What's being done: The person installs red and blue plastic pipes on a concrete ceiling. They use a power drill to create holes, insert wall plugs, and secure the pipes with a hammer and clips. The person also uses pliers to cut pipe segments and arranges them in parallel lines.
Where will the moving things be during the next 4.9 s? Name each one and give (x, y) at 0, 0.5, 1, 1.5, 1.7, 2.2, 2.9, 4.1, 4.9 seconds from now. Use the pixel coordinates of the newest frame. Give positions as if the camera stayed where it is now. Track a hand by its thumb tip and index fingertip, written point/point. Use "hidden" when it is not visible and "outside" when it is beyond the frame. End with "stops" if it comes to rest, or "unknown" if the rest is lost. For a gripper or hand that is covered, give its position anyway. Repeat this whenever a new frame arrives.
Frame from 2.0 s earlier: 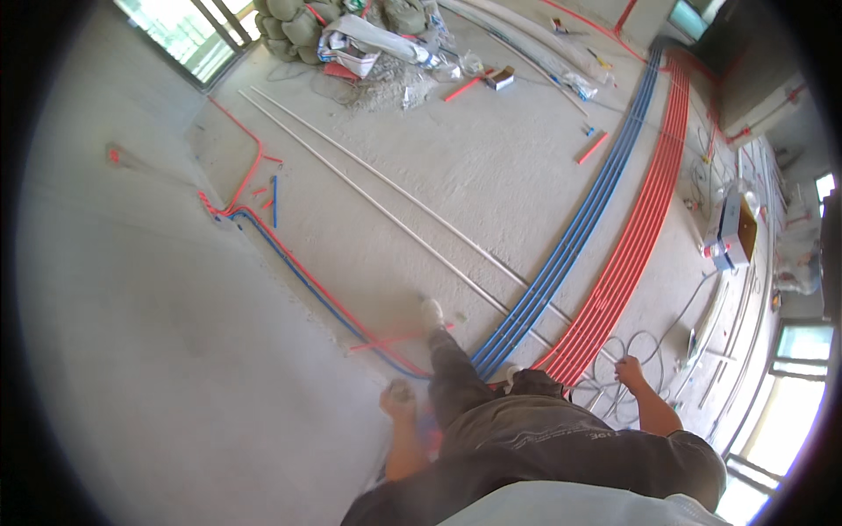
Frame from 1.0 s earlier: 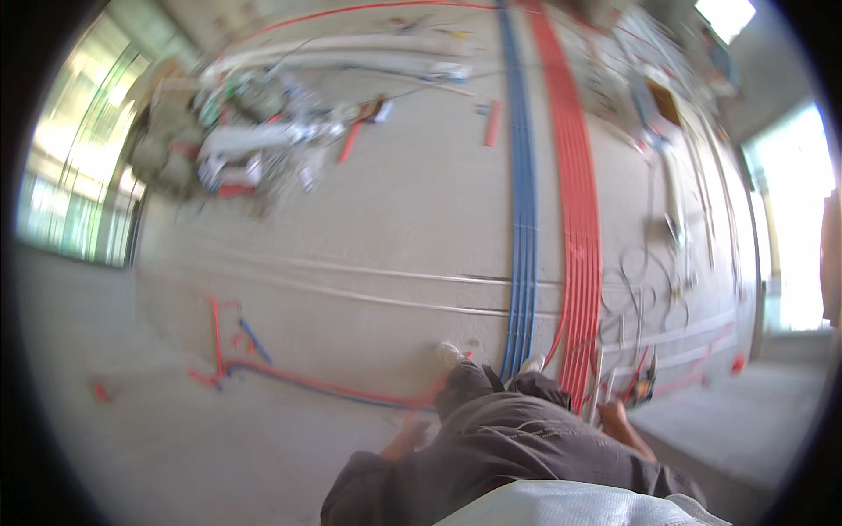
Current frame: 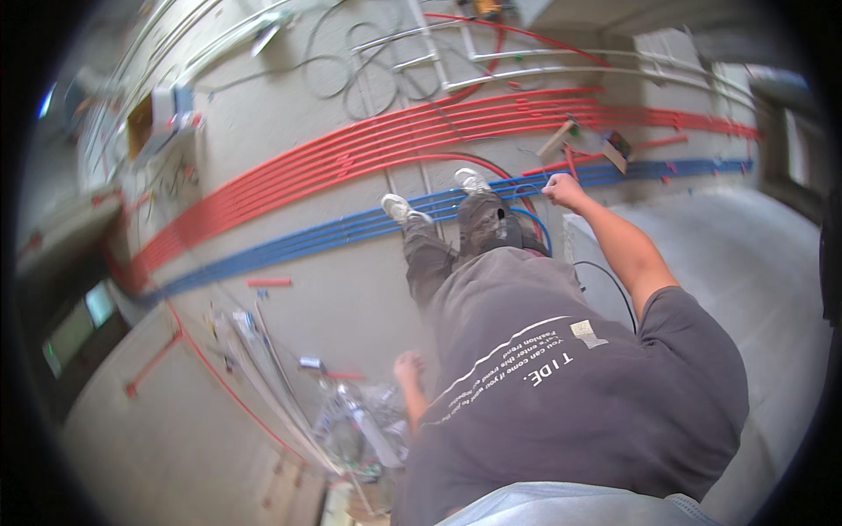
left hand: (409, 351)/(411, 351) (262, 210)/(266, 213) (366, 219)/(364, 221) (390, 201)/(386, 205) (390, 195)/(388, 199) (371, 160)/(370, 167) (422, 158)/(420, 165) (441, 158)/(437, 164) (368, 160)/(364, 177)
right hand: (542, 191)/(547, 194) (518, 290)/(521, 295) (518, 293)/(525, 287) (558, 256)/(557, 253) (537, 264)/(533, 263) (536, 277)/(532, 275) (574, 255)/(567, 254) (593, 230)/(588, 230) (587, 195)/(585, 201)

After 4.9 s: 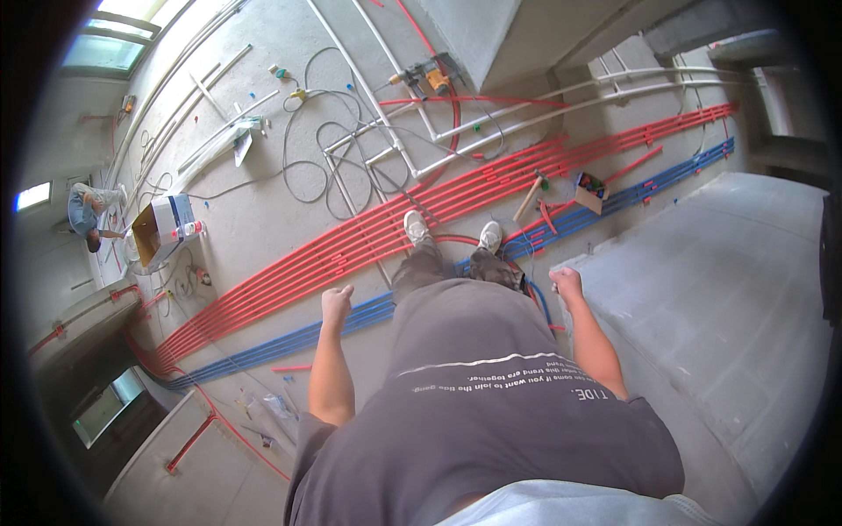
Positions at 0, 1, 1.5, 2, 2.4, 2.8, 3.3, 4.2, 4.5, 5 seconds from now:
left hand: (350, 287)/(350, 301) (390, 360)/(388, 369) (381, 342)/(383, 348) (351, 341)/(351, 344) (348, 345)/(345, 345) (391, 355)/(389, 357) (397, 372)/(396, 373) (372, 369)/(372, 370) (378, 347)/(379, 352) (601, 501)/(612, 481)
right hand: (550, 272)/(550, 277) (565, 274)/(566, 278) (536, 276)/(537, 281) (530, 297)/(531, 291) (525, 311)/(524, 317) (542, 279)/(541, 281) (548, 287)/(547, 288) (533, 344)/(532, 345) (542, 325)/(541, 326) (564, 305)/(563, 306)

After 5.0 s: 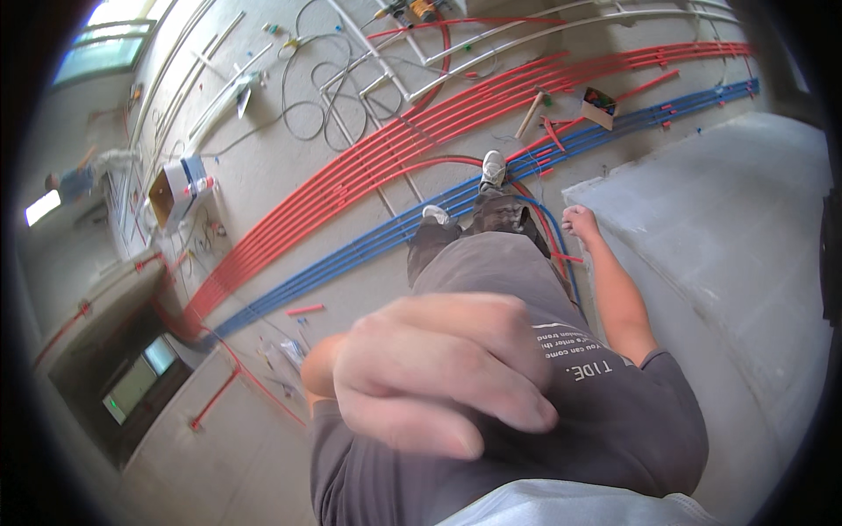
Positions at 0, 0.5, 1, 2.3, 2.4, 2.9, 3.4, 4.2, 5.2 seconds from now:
left hand: (469, 455)/(528, 416) (414, 481)/(458, 463) (312, 498)/(328, 493) (416, 380)/(419, 379) (406, 387)/(409, 385) (399, 365)/(403, 364) (332, 380)/(334, 383) (304, 328)/(305, 330) (410, 164)/(408, 168)
right hand: (564, 212)/(563, 213) (574, 201)/(574, 203) (512, 209)/(513, 207) (375, 267)/(379, 263) (375, 281)/(379, 277) (323, 276)/(326, 274) (379, 305)/(382, 303) (462, 350)/(463, 351) (551, 305)/(546, 306)

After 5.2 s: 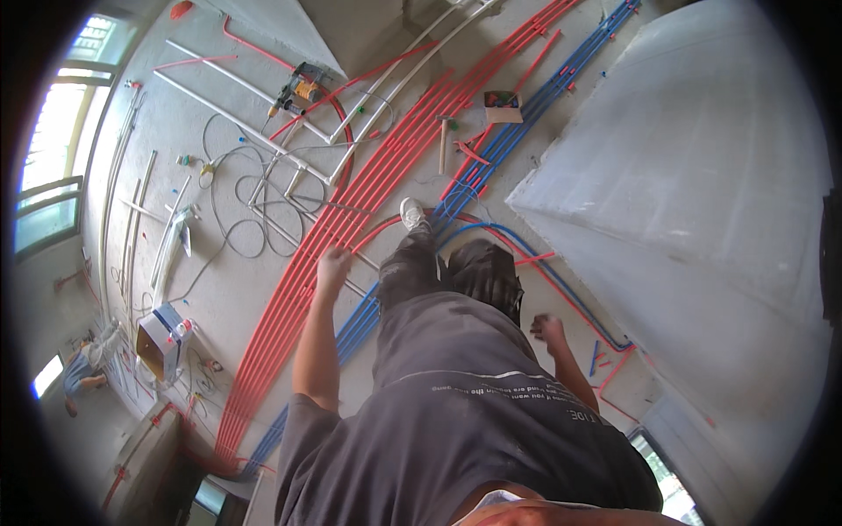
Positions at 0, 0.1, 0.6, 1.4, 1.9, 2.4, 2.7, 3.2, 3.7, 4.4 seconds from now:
red pipe cutter pliers: (472, 153) (472, 153) (472, 153) (472, 153) (467, 149) (462, 142) (434, 147) (408, 162) (420, 157) (424, 154)
short red pipe coupling: hidden hidden hidden (396, 147) (396, 147) (396, 147) (396, 147) (396, 147) (399, 144) (385, 163)
left hand: (348, 253)/(348, 257) (342, 221)/(343, 223) (359, 264)/(360, 269) (380, 169)/(376, 165) (379, 169)/(376, 164) (379, 168)/(376, 162) (378, 168)/(374, 163) (378, 167)/(376, 162) (395, 152)/(399, 141) (388, 172)/(387, 160)
right hand: (537, 317)/(533, 319) (548, 288)/(545, 289) (515, 183)/(514, 186) (476, 159)/(472, 137) (482, 158)/(469, 137) (476, 150)/(471, 142) (445, 160)/(443, 153) (407, 173)/(411, 172) (418, 169)/(419, 165) (424, 165)/(424, 161)

